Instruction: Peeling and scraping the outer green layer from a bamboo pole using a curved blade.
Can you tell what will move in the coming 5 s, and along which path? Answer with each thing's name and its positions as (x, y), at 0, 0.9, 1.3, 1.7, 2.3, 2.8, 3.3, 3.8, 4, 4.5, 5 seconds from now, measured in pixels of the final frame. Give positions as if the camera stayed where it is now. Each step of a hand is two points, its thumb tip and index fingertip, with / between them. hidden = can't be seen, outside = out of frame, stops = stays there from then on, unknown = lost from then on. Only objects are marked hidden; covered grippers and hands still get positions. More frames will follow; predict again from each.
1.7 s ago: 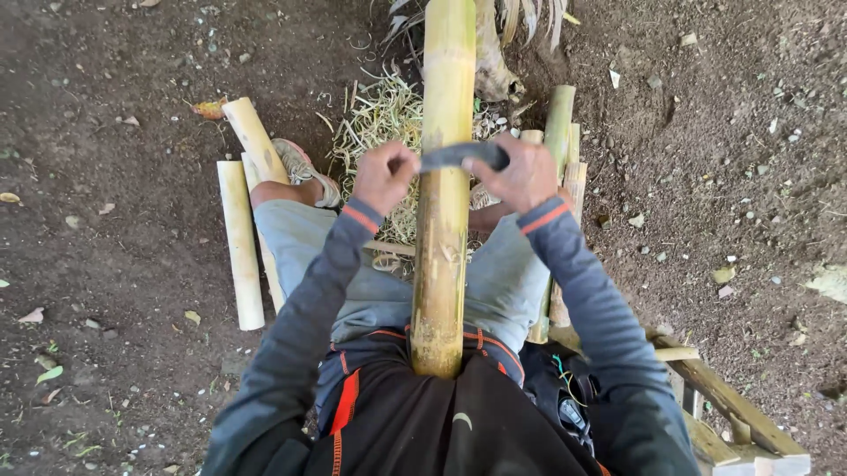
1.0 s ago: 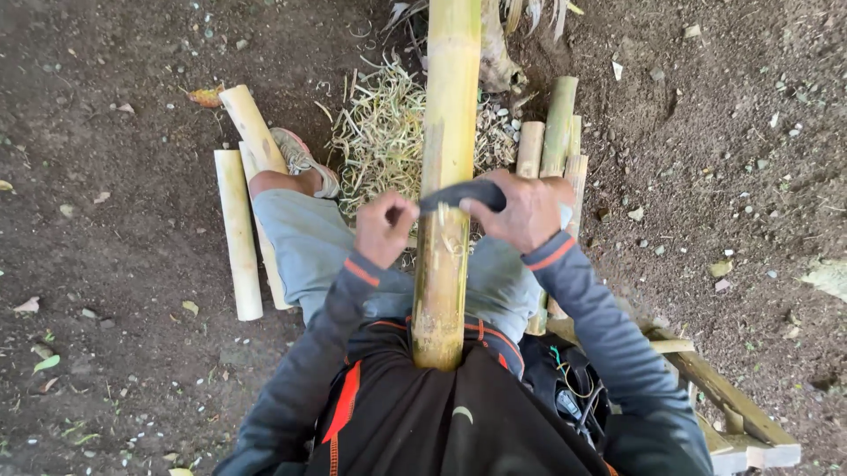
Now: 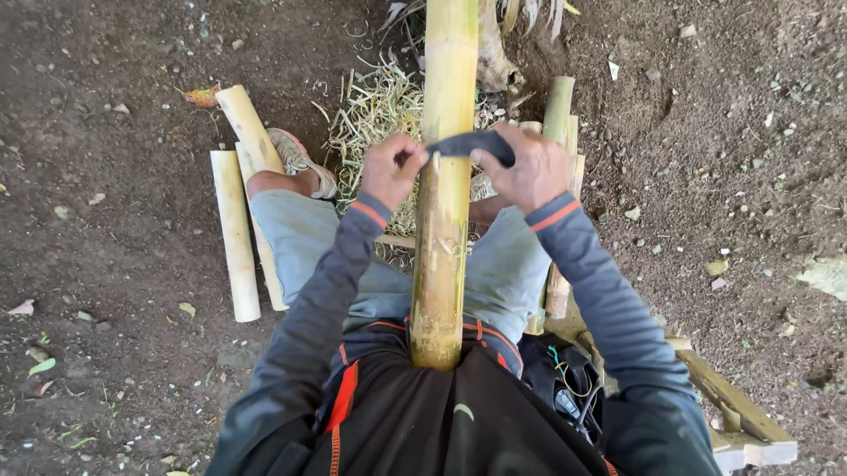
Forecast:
long bamboo pole: (445, 178) (456, 185) stops
curved blade knife: (490, 141) (547, 171) (526, 153) (521, 110) (514, 114) (514, 201) (517, 105) (514, 142) (515, 186) (516, 113) (511, 177)
left hand: (423, 155)/(417, 158) (470, 258)/(443, 219) (470, 265)/(427, 220) (455, 104)/(455, 89) (445, 111)/(440, 112) (447, 206)/(442, 208) (446, 103)/(441, 102) (447, 140)/(441, 140) (449, 186)/(444, 188) (446, 114)/(442, 112) (445, 179)/(438, 180)
right hand: (476, 155)/(498, 130) (543, 184)/(558, 170) (520, 162)/(537, 147) (507, 118)/(528, 106) (497, 124)/(521, 106) (496, 211)/(513, 192) (501, 113)/(524, 99) (497, 151)/(519, 134) (496, 195)/(517, 179) (498, 121)/(519, 110) (493, 186)/(516, 170)

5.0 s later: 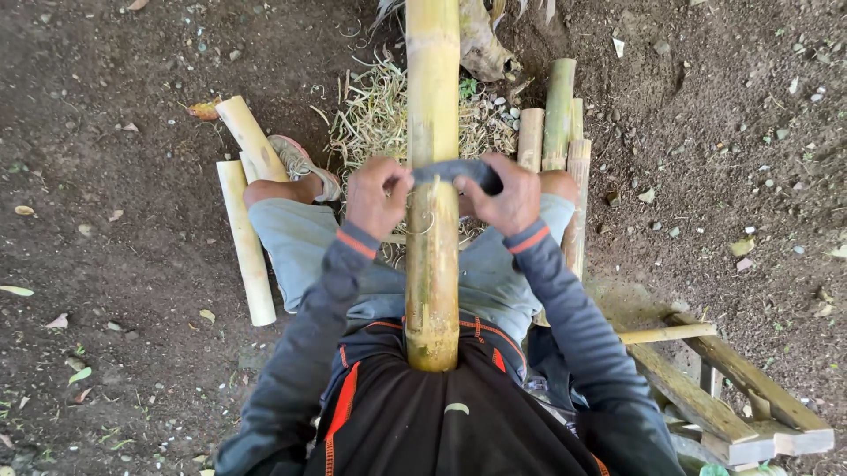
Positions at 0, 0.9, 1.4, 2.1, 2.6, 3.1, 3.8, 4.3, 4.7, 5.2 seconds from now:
curved blade knife: (475, 169) (467, 94) (469, 216) (468, 94) (461, 223) (479, 132) (462, 92) (456, 193) (458, 81) (458, 206)
left hand: (409, 177)/(402, 178) (402, 98)/(396, 95) (400, 228)/(396, 230) (404, 103)/(397, 103) (388, 247)/(387, 246) (372, 152)/(370, 147) (404, 105)/(399, 104) (399, 225)/(394, 226) (403, 102)/(399, 102) (401, 237)/(393, 239)
right hand: (458, 180)/(481, 162) (451, 103)/(473, 86) (454, 224)/(469, 201) (452, 106)/(473, 89) (452, 241)/(460, 214) (467, 144)/(494, 125) (448, 107)/(470, 87) (442, 209)/(455, 184) (445, 97)/(467, 75) (445, 220)/(458, 195)

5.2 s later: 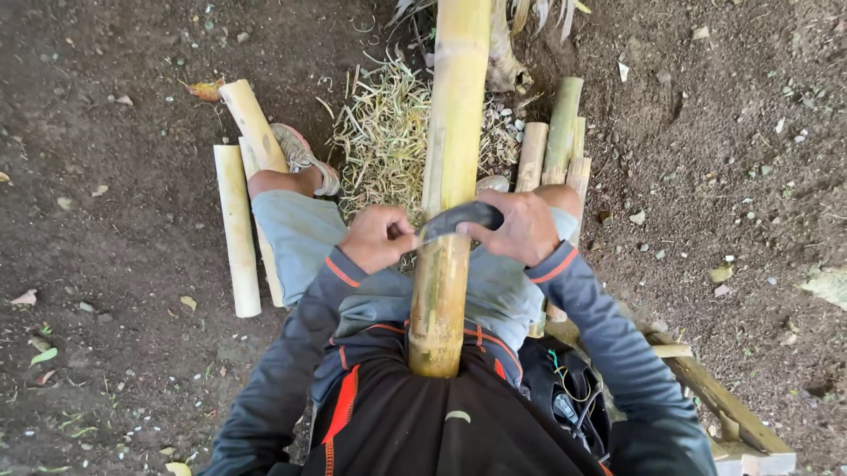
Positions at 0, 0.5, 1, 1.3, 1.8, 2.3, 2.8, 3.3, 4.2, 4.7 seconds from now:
long bamboo pole: (450, 182) (450, 182) (450, 182) (450, 182) (450, 182) (450, 182) (450, 182) (450, 182) (469, 186) (462, 186)
curved blade knife: (476, 213) (497, 96) (494, 163) (497, 155) (494, 98) (482, 181) (483, 103) (501, 214) (543, 170) (526, 115)
left hand: (415, 238)/(407, 239) (435, 104)/(427, 101) (428, 181)/(421, 182) (431, 162)/(421, 160) (434, 108)/(429, 111) (416, 203)/(415, 207) (428, 117)/(422, 122) (401, 204)/(412, 197) (463, 217)/(430, 179) (396, 162)/(393, 157)
right hand: (464, 225)/(478, 201) (483, 108)/(504, 92) (475, 181)/(494, 162) (482, 166)/(504, 146) (481, 109)/(504, 84) (467, 199)/(481, 169) (473, 116)/(495, 90) (489, 226)/(499, 199) (536, 181)/(552, 164) (515, 126)/(538, 108)

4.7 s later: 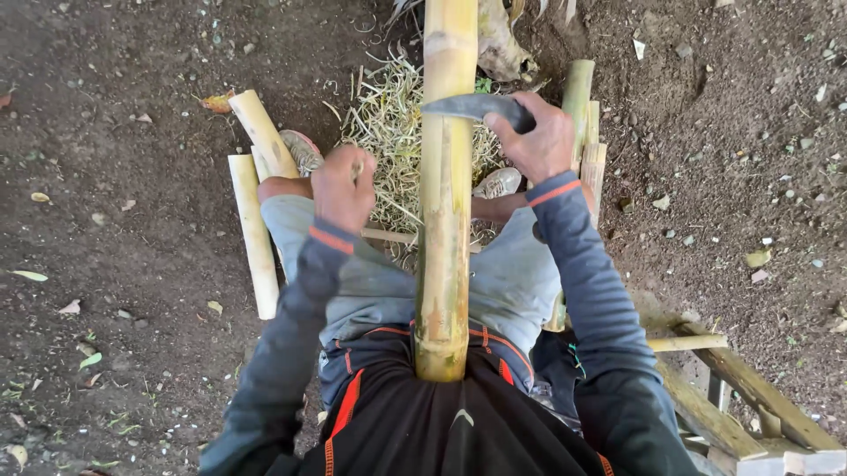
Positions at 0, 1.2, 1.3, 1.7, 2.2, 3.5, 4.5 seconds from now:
curved blade knife: (500, 106) (479, 196) (480, 163) (481, 88) (481, 195) (483, 167) (486, 174)
left hand: (371, 163)/(369, 158) (416, 219)/(413, 218) (416, 184)/(414, 184) (421, 101)/(413, 100) (419, 219)/(413, 220) (418, 184)/(414, 189) (423, 189)/(413, 193)
right hand: (489, 118)/(512, 98) (463, 208)/(475, 181) (463, 180)/(478, 156) (466, 103)/(488, 77) (464, 208)/(477, 182) (464, 184)/(476, 162) (473, 187)/(493, 164)

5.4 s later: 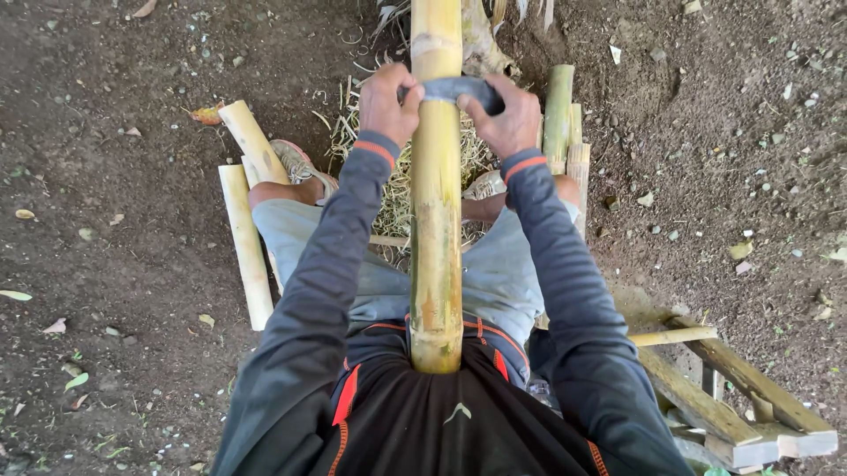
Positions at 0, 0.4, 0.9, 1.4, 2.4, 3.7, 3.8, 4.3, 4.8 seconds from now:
long bamboo pole: (435, 181) (435, 181) (435, 181) (443, 176) (449, 189) (432, 176) (407, 147) (377, 190) (470, 251)
curved blade knife: (475, 89) (476, 165) (532, 210) (555, 238) (548, 230) (590, 206) (582, 207) (543, 257) (653, 115)
left hand: (420, 88)/(408, 87) (419, 171)/(408, 178) (405, 212)/(400, 221) (416, 153)/(440, 160) (442, 169)/(469, 184) (440, 176)/(440, 157) (362, 164)/(402, 130) (330, 179)/(400, 148) (444, 238)/(509, 258)
right hand: (460, 97)/(484, 75) (464, 173)/(483, 153) (515, 222)/(518, 217) (581, 216)/(552, 220) (555, 214)/(544, 229) (585, 201)/(551, 211) (582, 201)/(539, 210) (590, 168)/(561, 198) (642, 103)/(614, 86)

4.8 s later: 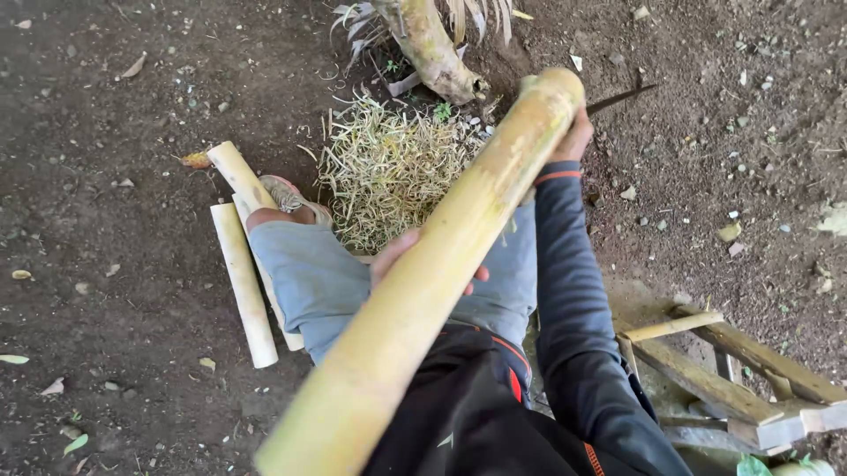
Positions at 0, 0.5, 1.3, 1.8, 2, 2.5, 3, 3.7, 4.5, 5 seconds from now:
long bamboo pole: (443, 251) (420, 215) (409, 179) (407, 180) (407, 180) (410, 186) (409, 183) (401, 186) (402, 201) (401, 177)
curved blade knife: (596, 107) (537, 100) (440, 89) (493, 145) (505, 173) (550, 166) (549, 191) (534, 194) (520, 194) (498, 189)
left hand: (404, 231)/(470, 244) (435, 218)/(408, 154) (423, 190)/(375, 139) (432, 202)/(374, 150) (429, 210)/(373, 159) (432, 216)/(378, 166) (428, 211)/(379, 159) (423, 230)/(369, 181) (426, 234)/(371, 196) (361, 177)/(351, 161)
right hand: (583, 98)/(557, 87) (468, 92)/(440, 99) (423, 86)/(427, 105) (478, 144)/(487, 152) (516, 148)/(497, 172) (534, 164)/(545, 183) (544, 199)/(547, 207) (534, 197)/(525, 210) (522, 197)/(517, 212) (496, 184)/(496, 203)

